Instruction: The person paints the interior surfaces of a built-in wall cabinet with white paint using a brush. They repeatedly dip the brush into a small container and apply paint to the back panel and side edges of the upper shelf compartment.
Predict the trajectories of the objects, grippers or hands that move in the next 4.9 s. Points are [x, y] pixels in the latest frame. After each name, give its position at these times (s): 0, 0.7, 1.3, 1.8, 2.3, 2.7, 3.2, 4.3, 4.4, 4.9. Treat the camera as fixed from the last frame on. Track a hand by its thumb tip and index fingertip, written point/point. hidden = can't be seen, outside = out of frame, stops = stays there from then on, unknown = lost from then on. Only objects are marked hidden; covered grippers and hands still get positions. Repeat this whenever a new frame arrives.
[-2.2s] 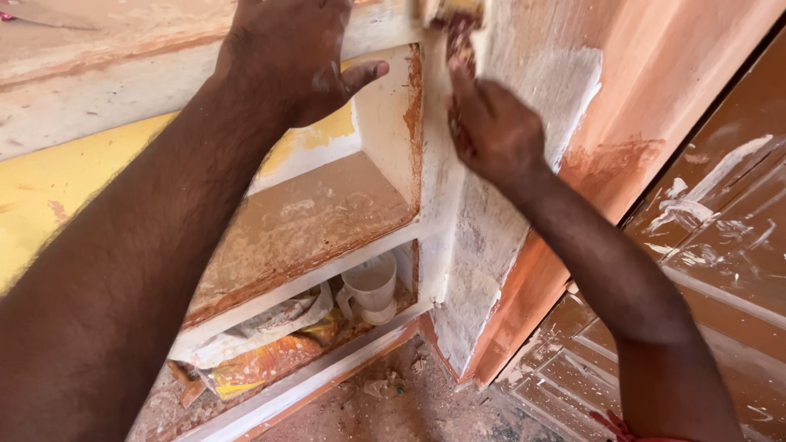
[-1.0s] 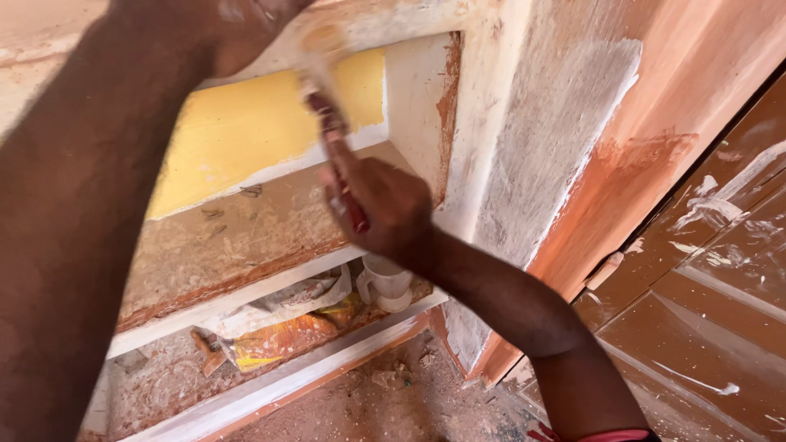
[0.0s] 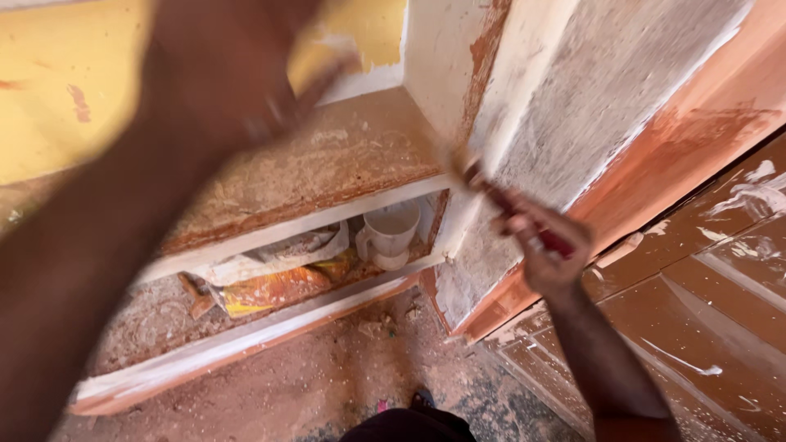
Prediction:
paintbrush with red handle: [485, 187] [408, 228] [395, 223] [392, 221] [393, 219] [389, 226] [405, 228] [446, 226] [439, 221] [438, 231]
left hand: [357, 113]/[339, 39] [379, 289]/[366, 260] [382, 265]/[361, 230] [370, 267]/[359, 230] stops
right hand: [521, 220]/[516, 202] [412, 240]/[404, 222] [382, 229]/[385, 220] [380, 227]/[387, 210] [381, 225]/[388, 211] [374, 232]/[385, 218] [407, 237]/[402, 221] [459, 231]/[453, 222] [456, 222]/[450, 215] [460, 225]/[449, 225]

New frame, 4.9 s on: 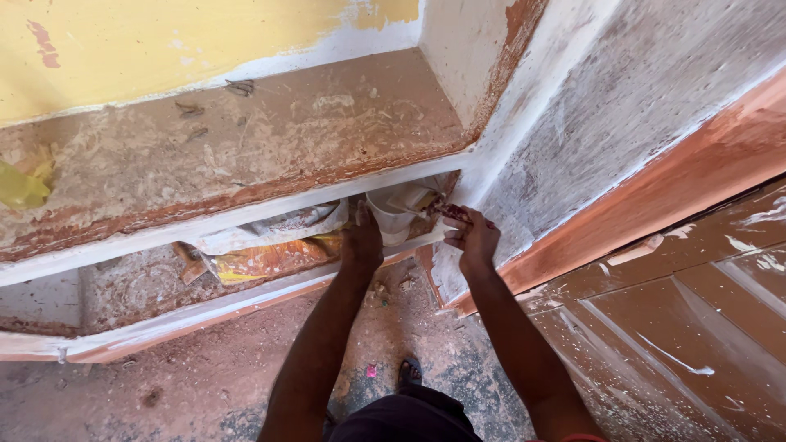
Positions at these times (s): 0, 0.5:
paintbrush with red handle: [446, 210] [464, 217]
right hand: [471, 206]/[459, 205] [499, 216]/[486, 215]

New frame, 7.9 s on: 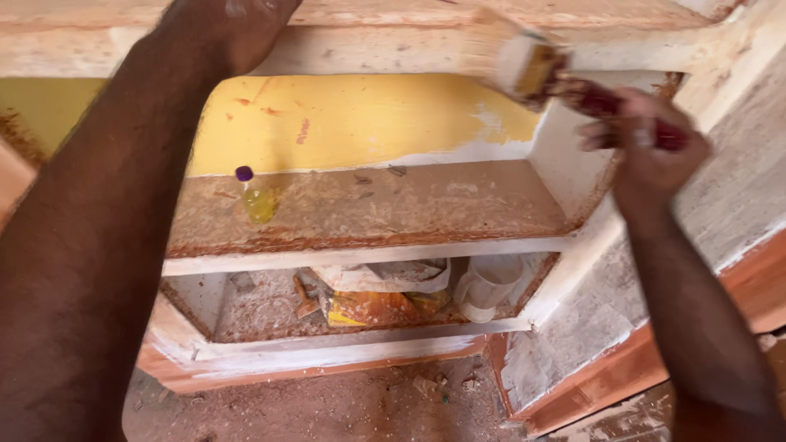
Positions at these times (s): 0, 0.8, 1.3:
paintbrush with red handle: [562, 83] outside [712, 138]
left hand: outside outside/[312, 20] outside
right hand: [636, 100]/[622, 91] outside [687, 201]/[703, 177]

